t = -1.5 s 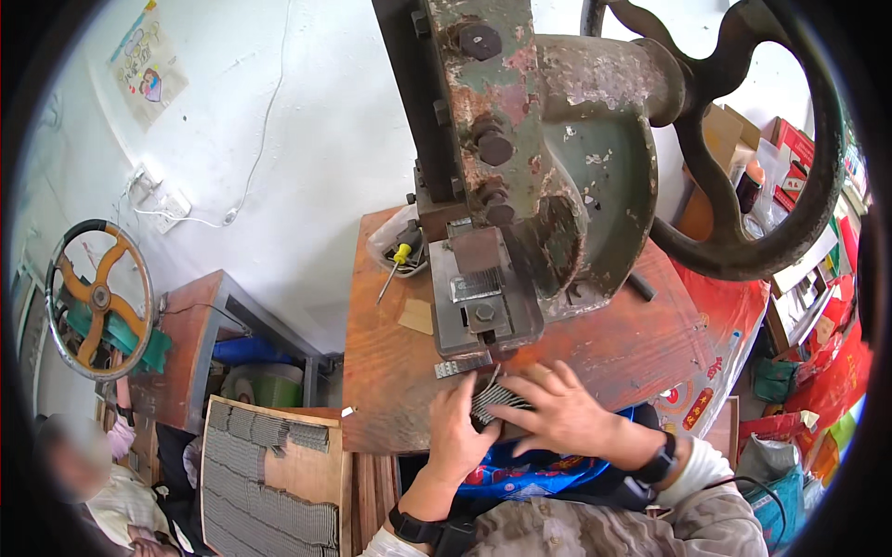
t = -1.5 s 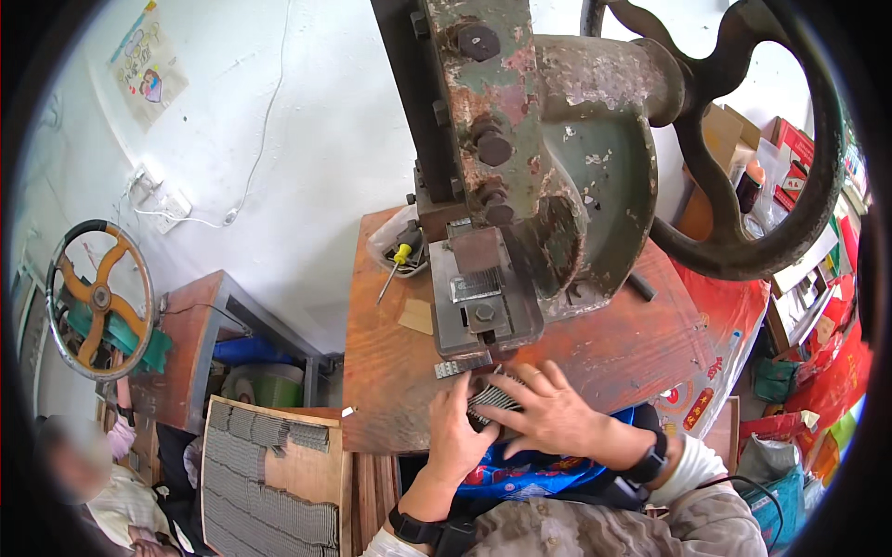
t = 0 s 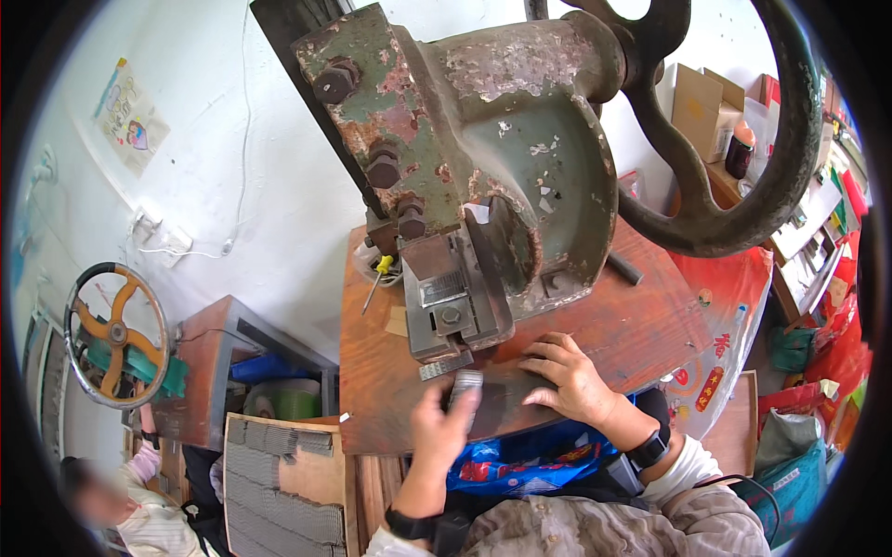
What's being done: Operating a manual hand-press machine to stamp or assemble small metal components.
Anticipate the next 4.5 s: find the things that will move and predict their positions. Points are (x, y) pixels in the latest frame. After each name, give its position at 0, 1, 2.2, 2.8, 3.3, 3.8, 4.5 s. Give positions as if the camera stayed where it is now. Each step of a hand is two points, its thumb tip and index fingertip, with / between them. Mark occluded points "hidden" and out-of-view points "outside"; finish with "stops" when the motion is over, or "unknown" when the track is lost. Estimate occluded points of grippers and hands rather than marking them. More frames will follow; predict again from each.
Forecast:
stack of metal strips: hidden (312, 439) (320, 435) (358, 414) (461, 400) (453, 404) (463, 392)
left hand: (472, 390)/(459, 380) (370, 482)/(369, 476) (317, 423)/(316, 426) (363, 414)/(353, 389) (466, 419)/(451, 371) (463, 415)/(433, 373) (462, 405)/(441, 366)
right hand: (521, 406)/(523, 363) (561, 412)/(558, 389) (545, 408)/(539, 389) (487, 420)/(472, 386) (486, 408)/(464, 377) (483, 407)/(465, 387) (488, 404)/(468, 369)

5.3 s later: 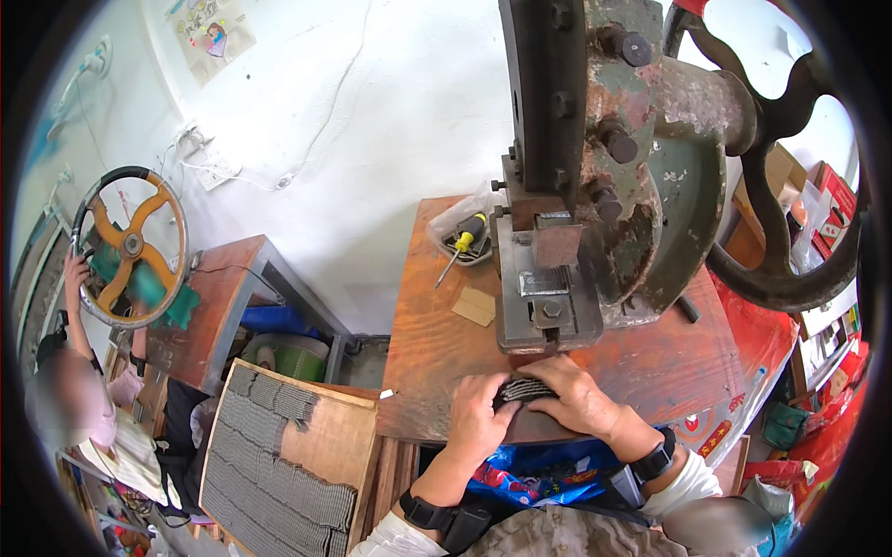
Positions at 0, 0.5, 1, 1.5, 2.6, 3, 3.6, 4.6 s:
stack of metal strips: (523, 391) (526, 393) (526, 392) hidden (516, 407) (525, 422) (532, 399) (528, 399)
stack of metal strips: hidden hidden (306, 410) (309, 414) (290, 426) (513, 381) hidden hidden
left hand: (514, 403)/(509, 378) (310, 422)/(305, 413) (291, 409)/(294, 419) (297, 405)/(298, 421) (305, 433)/(291, 433) (508, 404)/(500, 375) (523, 425)/(515, 375) (518, 418)/(512, 382)

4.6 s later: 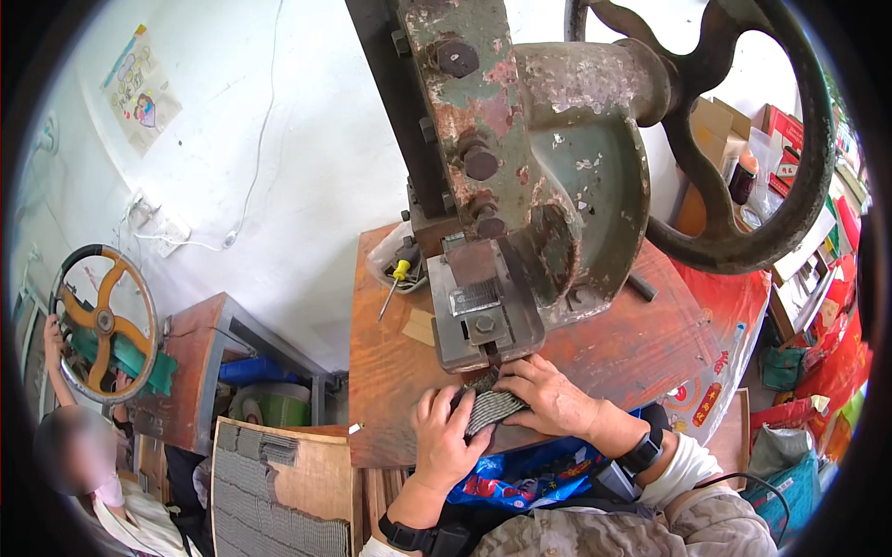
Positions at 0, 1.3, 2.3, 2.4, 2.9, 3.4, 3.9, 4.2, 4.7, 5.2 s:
large dark handwheel with red grip: (690, 84) (690, 84) (690, 84) (690, 84) (690, 84) (690, 84) (690, 84) (690, 84) (690, 84) (715, 84)
stack of metal strips: (493, 408) (465, 296) (481, 292) (483, 291) (482, 290) (481, 294) (479, 297) (486, 294) (483, 291) (498, 296)
left hand: (488, 427)/(473, 394) (472, 292)/(460, 282) (455, 290)/(451, 263) (458, 291)/(453, 262) (457, 295)/(456, 263) (458, 291)/(460, 267) (453, 292)/(451, 264) (458, 293)/(454, 267) (461, 292)/(459, 264) (477, 294)/(480, 267)
right hand: (510, 421)/(499, 385) (516, 421)/(505, 396) (473, 312)/(499, 250) (479, 310)/(500, 250) (471, 306)/(494, 255) (482, 316)/(474, 285) (482, 314)/(470, 287) (493, 318)/(488, 280) (488, 303)/(496, 256) unknown

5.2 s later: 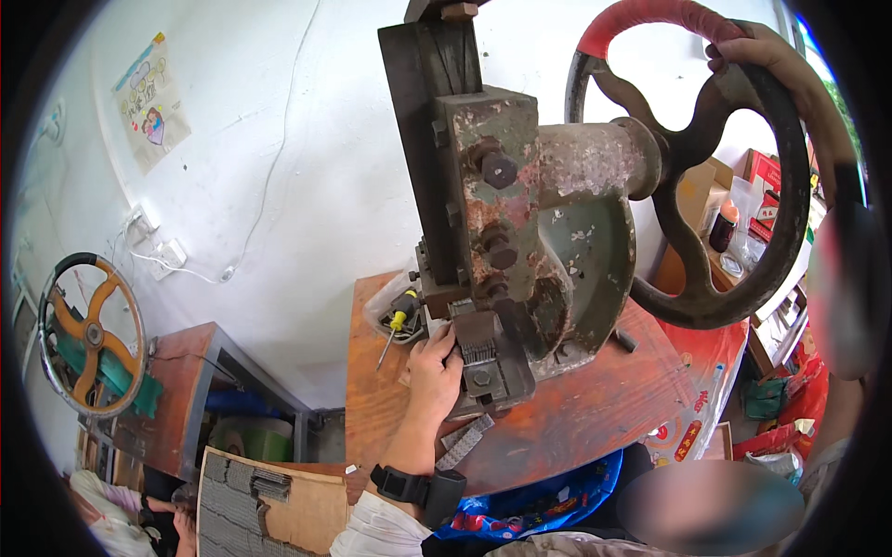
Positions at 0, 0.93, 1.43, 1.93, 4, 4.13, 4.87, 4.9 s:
large dark handwheel with red grip: (686, 153) (683, 158) hidden hidden (658, 158) stops
stack of metal strips: (478, 354) (469, 361) (440, 347) (416, 411) hidden hidden hidden hidden
stack of metal strips: hidden hidden (299, 480) (299, 480) (269, 493) (268, 493) (277, 492) (287, 490)
left hand: (459, 351)/(462, 327) (447, 367)/(452, 335) (461, 351)/(436, 336) (421, 428)/(400, 414) (258, 491)/(261, 490) (254, 481)/(259, 483) (279, 491)/(278, 487) (285, 492)/(282, 484)
right hand: (724, 44)/(725, 52) (708, 290)/(718, 269) unknown

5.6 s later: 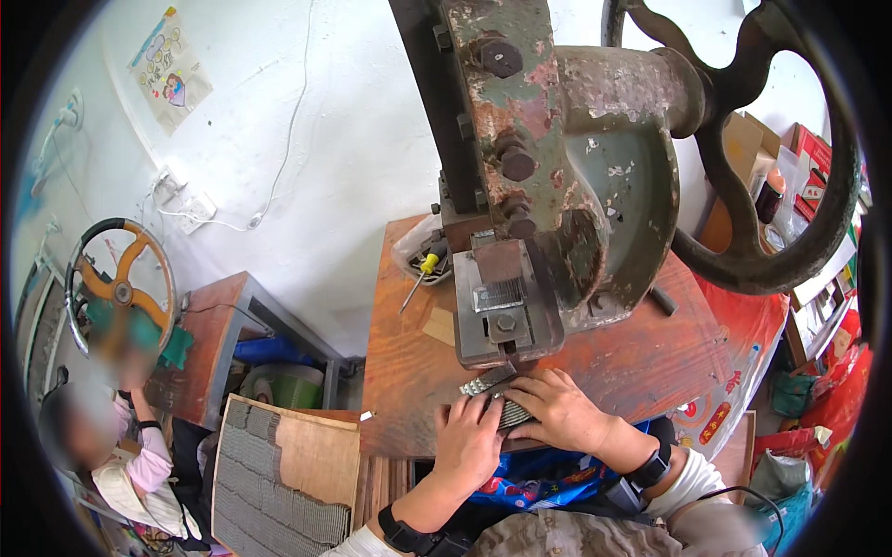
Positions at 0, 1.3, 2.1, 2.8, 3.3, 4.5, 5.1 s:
stack of metal strips: (513, 411) (488, 409) (496, 295) (498, 291) (504, 295) (498, 294) (500, 288)
left hand: (499, 432)/(499, 402) (485, 425)/(466, 394) (480, 289)/(480, 269) (472, 295)/(473, 254) (486, 284)/(478, 249) (480, 290)/(477, 266) (479, 287)/(479, 265)
right hand: (514, 439)/(506, 386) (517, 427)/(507, 377) (526, 427)/(518, 400) (523, 267)/(496, 251) (539, 263)/(508, 244) (534, 314)/(520, 274) (497, 304)/(527, 236)

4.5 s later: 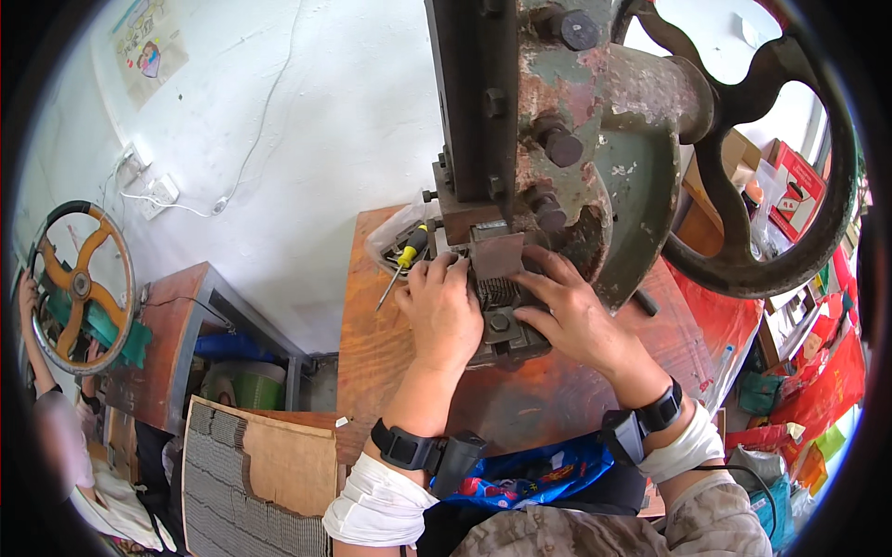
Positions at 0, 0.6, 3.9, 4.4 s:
stack of metal strips: (498, 291) (495, 284) (492, 304) (476, 288)
left hand: (465, 286)/(463, 261) (464, 283)/(464, 260) (467, 304)/(476, 267) (489, 285)/(460, 265)
right hand: (525, 312)/(513, 271) (484, 301)/(517, 231) (779, 207)/(775, 193) unknown

